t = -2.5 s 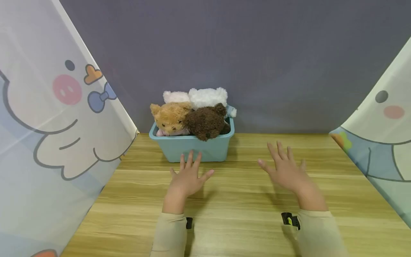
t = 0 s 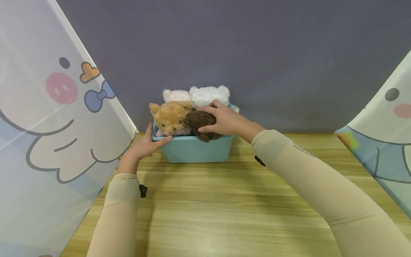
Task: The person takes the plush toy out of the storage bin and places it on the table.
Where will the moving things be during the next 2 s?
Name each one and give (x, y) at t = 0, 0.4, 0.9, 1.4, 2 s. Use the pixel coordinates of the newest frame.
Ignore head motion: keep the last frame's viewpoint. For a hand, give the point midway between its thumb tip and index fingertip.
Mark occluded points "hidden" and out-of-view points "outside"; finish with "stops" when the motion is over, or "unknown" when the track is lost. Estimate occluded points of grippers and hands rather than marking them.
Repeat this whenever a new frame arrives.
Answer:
dark brown teddy bear: (203, 126) (203, 126) (206, 126) (212, 119) (227, 95)
right hand: (196, 119) (198, 120) (202, 117) (208, 102) (238, 61)

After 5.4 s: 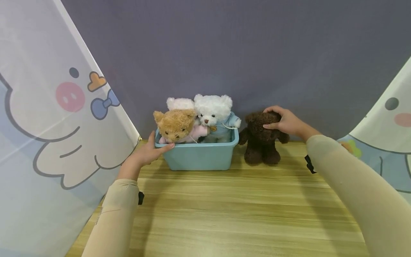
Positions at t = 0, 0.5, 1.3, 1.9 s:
right hand: (265, 119) (264, 120) (268, 107) (260, 91)

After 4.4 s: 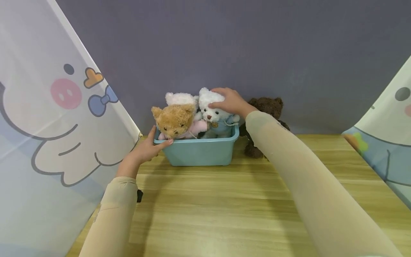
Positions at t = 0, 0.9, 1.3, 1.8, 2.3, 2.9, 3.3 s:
white teddy bear in blue hoodie: (216, 116) (217, 117) (217, 117) (217, 118) (217, 118) (217, 115) (222, 100)
right hand: (208, 95) (210, 96) (211, 97) (211, 98) (212, 99) (211, 93) (221, 69)

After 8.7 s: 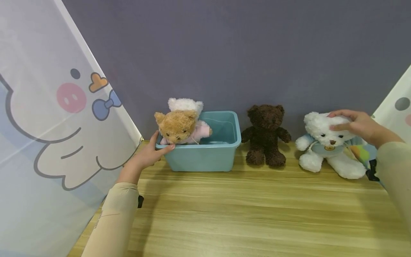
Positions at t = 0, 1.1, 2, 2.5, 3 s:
white teddy bear in blue hoodie: (329, 145) (324, 141) (318, 137) stops
right hand: (332, 120) (333, 119) (330, 114) (329, 99) (305, 85)

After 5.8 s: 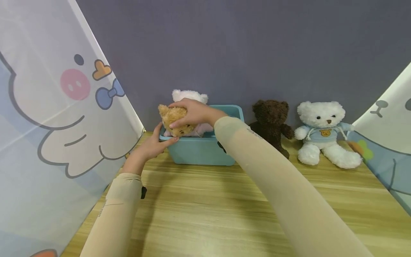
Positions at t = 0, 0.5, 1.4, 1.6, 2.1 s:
tan teddy bear in pink hoodie: (181, 124) (183, 124) (185, 123) (186, 123) (191, 117)
right hand: (166, 116) (168, 117) (170, 115) (171, 114) (174, 100)

